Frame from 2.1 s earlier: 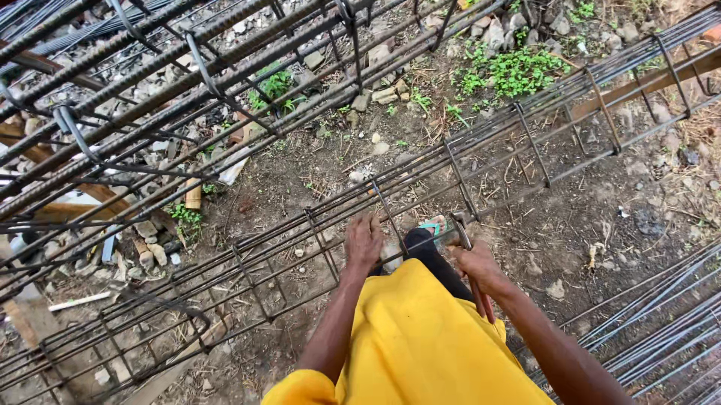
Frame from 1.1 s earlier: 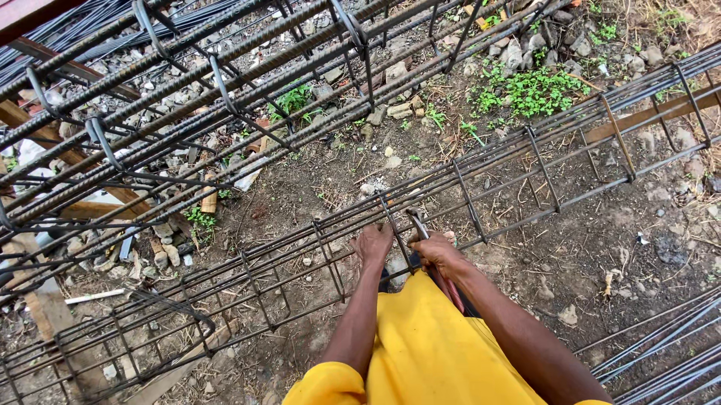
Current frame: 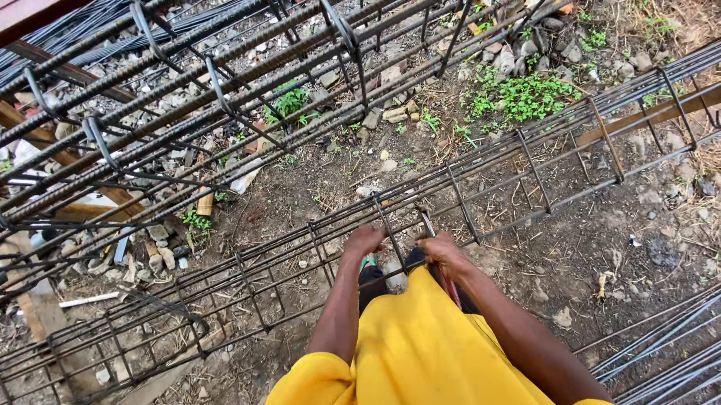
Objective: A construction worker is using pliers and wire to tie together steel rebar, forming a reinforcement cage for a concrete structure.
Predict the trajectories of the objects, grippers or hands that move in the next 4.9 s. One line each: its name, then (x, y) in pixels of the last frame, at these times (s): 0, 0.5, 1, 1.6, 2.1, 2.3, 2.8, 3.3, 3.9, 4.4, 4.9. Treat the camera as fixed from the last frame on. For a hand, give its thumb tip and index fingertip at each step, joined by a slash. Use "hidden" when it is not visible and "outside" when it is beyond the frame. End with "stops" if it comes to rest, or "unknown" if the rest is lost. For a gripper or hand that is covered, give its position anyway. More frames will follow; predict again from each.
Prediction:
red-handled pliers: (437, 250) (426, 249) (412, 250) (413, 238) (416, 237) (416, 237) (414, 236) (416, 236) (415, 242) (411, 237) (419, 243)
short piece of tie wire: hidden (387, 231) (383, 232) (383, 230) (383, 222) (378, 219) (385, 227) (386, 230) (380, 230) (382, 230) (388, 230)
left hand: (383, 234)/(382, 246) (380, 230)/(384, 226) (379, 238)/(380, 233) (374, 239)/(376, 224) (377, 229)/(380, 216) (376, 225)/(377, 218) (376, 238)/(382, 219) (382, 238)/(386, 228) stops
right hand: (417, 244)/(419, 241) (410, 251)/(411, 247) (403, 254)/(402, 254) (401, 243)/(401, 241) (406, 244)/(404, 241) (404, 243)/(402, 239) (403, 244)/(400, 241) (404, 241)/(401, 239) (403, 246)/(401, 246) (399, 242)/(401, 244) (404, 246)/(403, 247)

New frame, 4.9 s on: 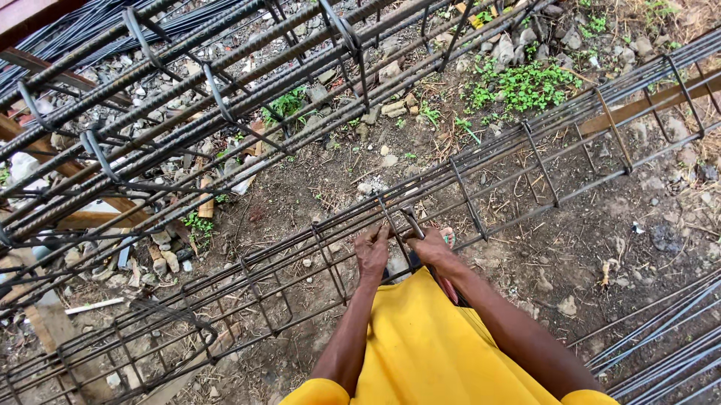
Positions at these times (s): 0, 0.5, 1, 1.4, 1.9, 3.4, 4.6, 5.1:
left hand: (383, 226)/(390, 228) (395, 240)/(397, 233) (401, 228)/(389, 228) (394, 227)/(389, 226) (390, 226)/(390, 236) (395, 247)/(397, 248) (381, 242)/(378, 239) (389, 240)/(393, 236)

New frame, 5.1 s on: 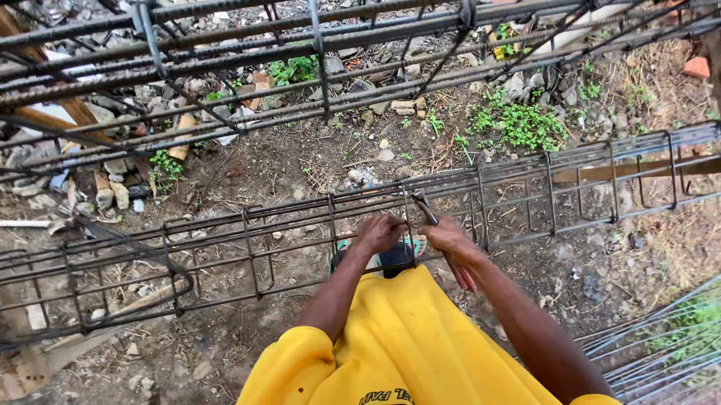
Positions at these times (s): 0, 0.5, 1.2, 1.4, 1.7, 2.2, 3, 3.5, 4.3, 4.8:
red-handled pliers: (439, 232) (415, 227) (423, 229) (427, 236) (421, 232) (454, 232) (455, 218) (452, 220) (449, 220) (453, 216)
right hand: (419, 233)/(425, 234) (404, 235)/(406, 233) (412, 241)/(418, 242) (412, 237)/(415, 240) (407, 235)/(410, 236) (461, 249)/(444, 217) (460, 241)/(445, 233) (462, 246)/(441, 235) (464, 232)/(445, 224) (466, 221)/(462, 220)

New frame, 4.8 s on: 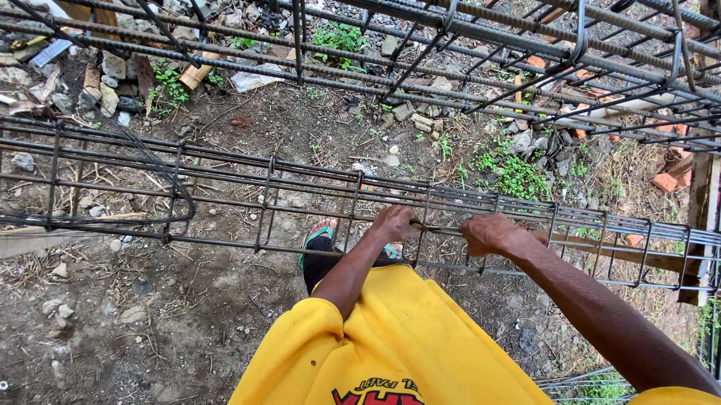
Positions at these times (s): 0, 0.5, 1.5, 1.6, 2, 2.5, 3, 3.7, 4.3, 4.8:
red-handled pliers: (466, 233) (467, 236) (482, 233) (481, 233) (479, 235) (479, 245) (476, 248) (473, 262) stops
left hand: (417, 228)/(415, 227) (413, 233)/(424, 219) (469, 244)/(468, 228) (468, 243)/(466, 227) (462, 239)/(469, 228) (477, 243)/(485, 233) (472, 247)/(480, 235) (483, 256)/(495, 246) (468, 258)/(477, 240) (463, 256)/(455, 261)
right hand: (479, 241)/(472, 240) (480, 242)/(472, 228) (471, 260)/(479, 217) (469, 259)/(473, 216) (508, 258)/(502, 228) (483, 267)/(489, 236) (492, 268)/(503, 273) (487, 281)/(493, 300) (492, 286)/(490, 271) (488, 285)/(489, 287)

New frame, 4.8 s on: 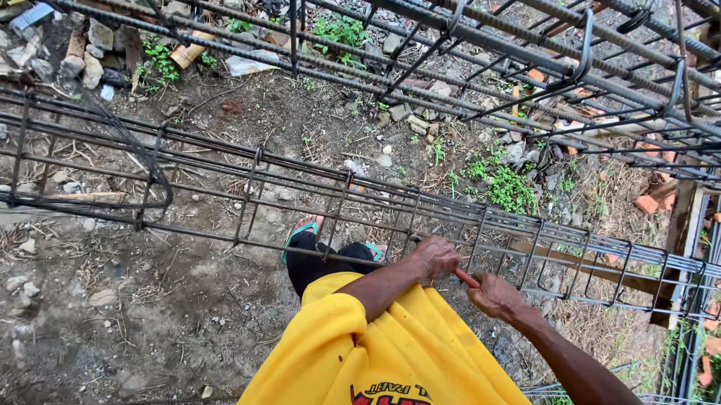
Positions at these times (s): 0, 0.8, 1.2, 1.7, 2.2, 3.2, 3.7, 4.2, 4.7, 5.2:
red-handled pliers: (458, 272) (424, 343) (424, 352) (425, 374) (437, 384) (437, 391) outside outside outside outside
short piece of tie wire: hidden hidden (407, 330) (413, 358) (417, 362) (445, 381) (451, 384) (456, 388) (461, 392) outside
left hand: (449, 266)/(440, 270) (417, 323)/(409, 331) (412, 327)/(411, 333) (424, 374)/(418, 364) (417, 357)/(420, 359) (457, 403)/(454, 400) (379, 326)/(379, 323) (341, 294)/(343, 291) (459, 390)/(461, 389) (467, 403)/(464, 400)
right hand: (472, 298)/(472, 299) (423, 361)/(426, 350) (427, 378)/(427, 367) (428, 367)/(416, 365) (437, 389)/(423, 385) (442, 370)/(431, 387) outside outside outside outside

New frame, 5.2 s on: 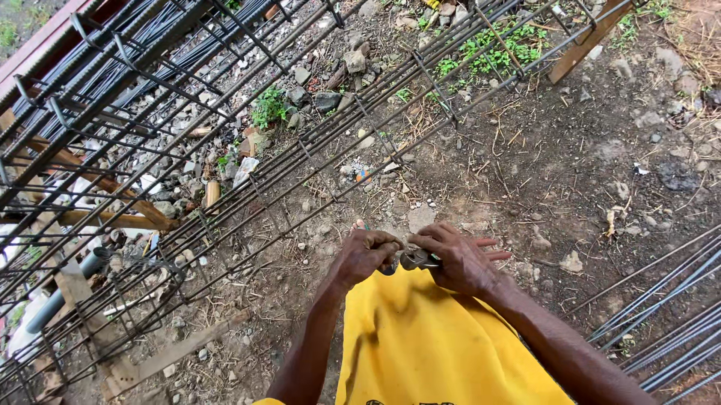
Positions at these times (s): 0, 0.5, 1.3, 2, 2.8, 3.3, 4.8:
red-handled pliers: (442, 256) (443, 244) (424, 154) (406, 146) (461, 161) (440, 144) (408, 144)
short piece of tie wire: (402, 249) (394, 208) (382, 144) (367, 122) (422, 132) hidden (383, 128)
left hand: (394, 243)/(400, 244) (377, 204)/(397, 208) (362, 124)/(375, 128) (351, 101)/(364, 109) (408, 123)/(417, 128) (361, 124)/(361, 125) (378, 124)/(380, 123)
right hand: (428, 263)/(410, 242) (439, 243)/(421, 226) (391, 158)/(400, 170) (405, 152)/(400, 150) (457, 172)/(440, 157) (440, 152)/(435, 154) (408, 152)/(409, 155)

